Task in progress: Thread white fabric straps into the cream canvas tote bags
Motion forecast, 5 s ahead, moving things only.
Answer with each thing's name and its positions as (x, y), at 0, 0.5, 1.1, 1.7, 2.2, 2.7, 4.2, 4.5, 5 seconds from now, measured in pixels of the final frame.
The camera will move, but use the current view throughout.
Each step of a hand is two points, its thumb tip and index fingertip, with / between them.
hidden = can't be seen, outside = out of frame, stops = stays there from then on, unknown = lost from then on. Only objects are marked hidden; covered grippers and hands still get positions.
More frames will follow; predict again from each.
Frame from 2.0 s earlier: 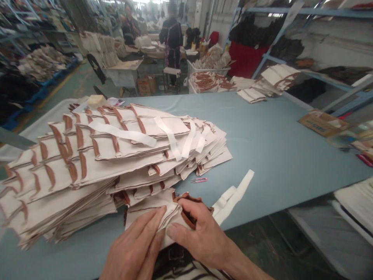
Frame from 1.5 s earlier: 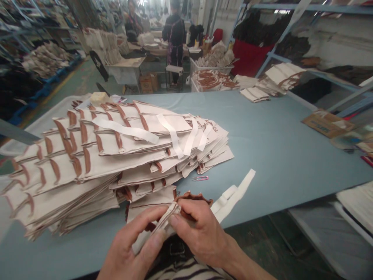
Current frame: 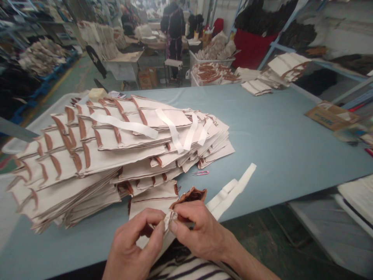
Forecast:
cream canvas tote bag with brown lining: (168, 228) (166, 236) (165, 240) (166, 238) (169, 234) (169, 227) (169, 224) (172, 224) (172, 226)
left hand: (163, 223)/(167, 233) (164, 229)/(166, 241) (166, 227)/(156, 242) (163, 225)/(155, 242) (164, 221)/(159, 237) (164, 224)/(161, 237) (167, 217)/(160, 238) (164, 218)/(160, 239) (166, 221)/(166, 239)
right hand: (170, 224)/(186, 233) (170, 225)/(184, 231) (173, 231)/(183, 236) (171, 231)/(182, 234) (174, 225)/(185, 231) (174, 214)/(185, 225) (173, 213)/(181, 217) (175, 215)/(182, 218) (174, 224)/(184, 225)

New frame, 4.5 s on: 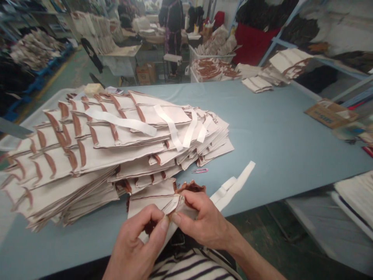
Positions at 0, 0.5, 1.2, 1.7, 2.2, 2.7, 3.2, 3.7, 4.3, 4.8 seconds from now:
cream canvas tote bag with brown lining: (171, 223) (171, 226) (174, 221) (171, 226) (170, 238) (204, 209) (180, 224) (165, 230) (162, 235) (175, 231)
left hand: (162, 218)/(159, 238) (164, 220)/(165, 239) (168, 223)/(168, 237) (165, 217)/(169, 200) (171, 209)/(177, 206) (193, 161)/(179, 177) (174, 206)/(169, 221) (157, 220)/(159, 229) (158, 219)/(153, 238) (169, 217)/(168, 225)
right hand: (174, 215)/(181, 218) (173, 223)/(182, 224) (181, 215)/(184, 222) (179, 221)/(181, 225) (181, 208)/(180, 214) (194, 158)/(197, 153) (181, 209)/(182, 215) (170, 220)/(177, 229) (165, 224)/(177, 233) (175, 214)/(176, 226)

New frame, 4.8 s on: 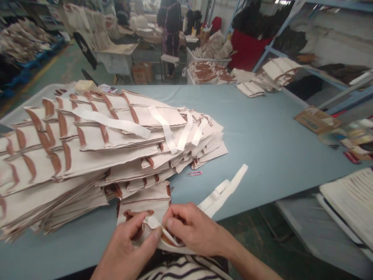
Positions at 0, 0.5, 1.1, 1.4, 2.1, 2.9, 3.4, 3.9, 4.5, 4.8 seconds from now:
cream canvas tote bag with brown lining: (166, 240) (174, 221) (172, 213) (165, 210) (166, 216) (174, 233) (166, 225) (174, 223) (164, 229) (153, 235)
pink thread snips: hidden (191, 171) (203, 171) (185, 198) (178, 199) (174, 198) (244, 138) (190, 178) stops
left hand: (161, 225)/(160, 233) (156, 217)/(152, 212) (151, 205)/(154, 210) (157, 198)/(158, 203) (162, 202)/(160, 213) (169, 201)/(158, 224) (169, 203)/(154, 223) (158, 212)/(149, 235) (160, 218)/(148, 240) (149, 221)/(144, 233)
right hand: (167, 221)/(168, 234) (191, 175)/(192, 170) (196, 170)/(196, 176) (179, 194)/(176, 207) (170, 195)/(168, 204) (166, 195)/(167, 204) (230, 141)/(227, 149) (184, 176)/(186, 174) (161, 218)/(165, 218) (154, 225)/(158, 229)

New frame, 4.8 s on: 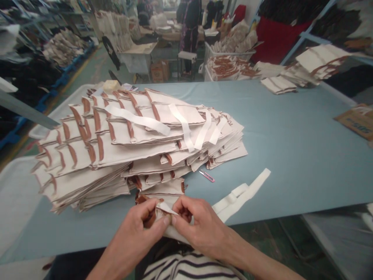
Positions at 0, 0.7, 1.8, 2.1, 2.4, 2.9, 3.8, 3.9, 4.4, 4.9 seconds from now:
cream canvas tote bag with brown lining: (173, 228) (164, 230) (168, 229) (167, 228) (166, 229) (160, 239) (159, 237) (159, 237) (160, 231) (161, 242)
left hand: (169, 214)/(164, 224) (162, 215)/(163, 227) (163, 208)/(170, 215) (166, 211)/(170, 221) (165, 211)/(163, 227) (162, 207)/(160, 228) (158, 204)/(159, 228) (161, 204)/(159, 224) (159, 208)/(157, 235) (162, 214)/(160, 229)
right hand: (172, 218)/(176, 223) (171, 224)/(175, 230) (169, 215)/(175, 217) (170, 213)/(175, 216) (168, 217)/(173, 221) (162, 230)/(173, 231) (169, 230)/(171, 227) (173, 236)/(169, 232) (168, 227)/(178, 235) (165, 233)/(176, 240)

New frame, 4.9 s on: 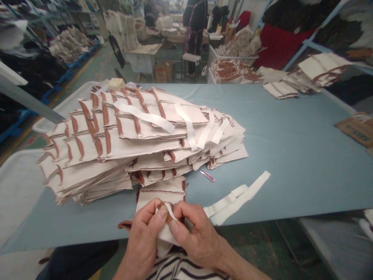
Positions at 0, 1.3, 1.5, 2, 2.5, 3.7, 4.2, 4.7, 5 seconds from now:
cream canvas tote bag with brown lining: (166, 232) (165, 238) (165, 233) (158, 225) (162, 221) hidden hidden hidden (170, 229)
white fabric strap: (244, 198) (244, 198) (244, 198) (244, 198) (244, 198) (244, 198) (244, 198) (244, 198) (272, 195)
left hand: (167, 205)/(164, 220) (154, 196)/(150, 208) (169, 189)/(158, 204) (155, 192)/(143, 212) (157, 192)/(152, 209) unknown
right hand: (170, 223)/(180, 231) (166, 212)/(175, 180) (136, 219)/(134, 160) (152, 209)/(174, 193) (154, 206)/(175, 195) (213, 213)/(214, 214) (205, 217)/(208, 213) (203, 214)/(206, 212) (204, 214)/(207, 209)

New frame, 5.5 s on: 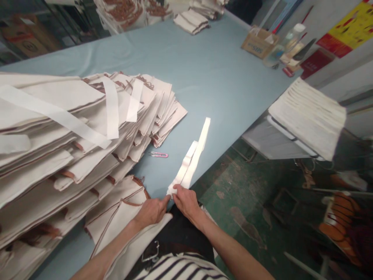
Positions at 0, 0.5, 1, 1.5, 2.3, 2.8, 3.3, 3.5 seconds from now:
cream canvas tote bag with brown lining: (135, 240) (134, 240) (136, 238) (139, 219) (144, 220) (143, 217) (135, 226) (127, 240)
white fabric strap: (191, 162) (184, 163) (183, 158) (183, 145) (204, 127) (193, 113) (133, 171) (112, 195)
left hand: (167, 210)/(167, 201) (168, 212)/(167, 201) (170, 208)/(171, 198) (170, 203)/(171, 193) (171, 200)/(172, 191) (163, 186)/(167, 189) (167, 177)/(179, 183) (146, 176)/(165, 174)
right hand: (172, 196)/(174, 190) (174, 190)/(176, 188) (178, 182)/(179, 182) (191, 158)/(192, 163) (204, 122)/(202, 122) (197, 107)/(195, 114) (130, 127)/(145, 153) (125, 153)/(143, 171)

